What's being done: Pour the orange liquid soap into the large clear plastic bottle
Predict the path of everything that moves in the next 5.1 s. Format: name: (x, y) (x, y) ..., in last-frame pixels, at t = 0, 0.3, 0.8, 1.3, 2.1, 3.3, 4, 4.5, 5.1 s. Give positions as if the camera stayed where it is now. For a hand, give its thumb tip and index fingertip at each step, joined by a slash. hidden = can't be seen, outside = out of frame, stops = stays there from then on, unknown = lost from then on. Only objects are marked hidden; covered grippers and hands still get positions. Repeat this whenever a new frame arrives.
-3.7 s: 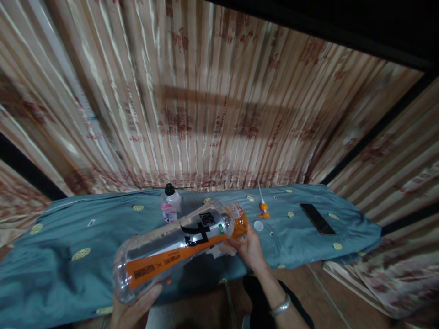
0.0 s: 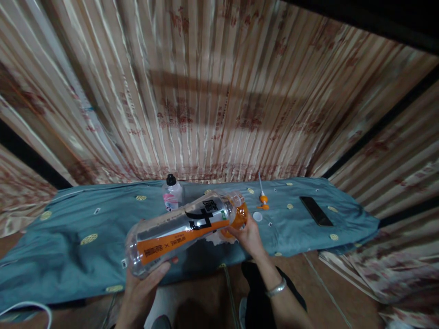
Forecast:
left hand: (170, 255)/(151, 228) (172, 259)/(152, 228) (160, 253)/(158, 235) (160, 248)/(159, 230) (158, 251)/(156, 238) (152, 255)/(138, 222) (151, 252)/(139, 223) (153, 254)/(136, 221) (154, 254)/(136, 220)

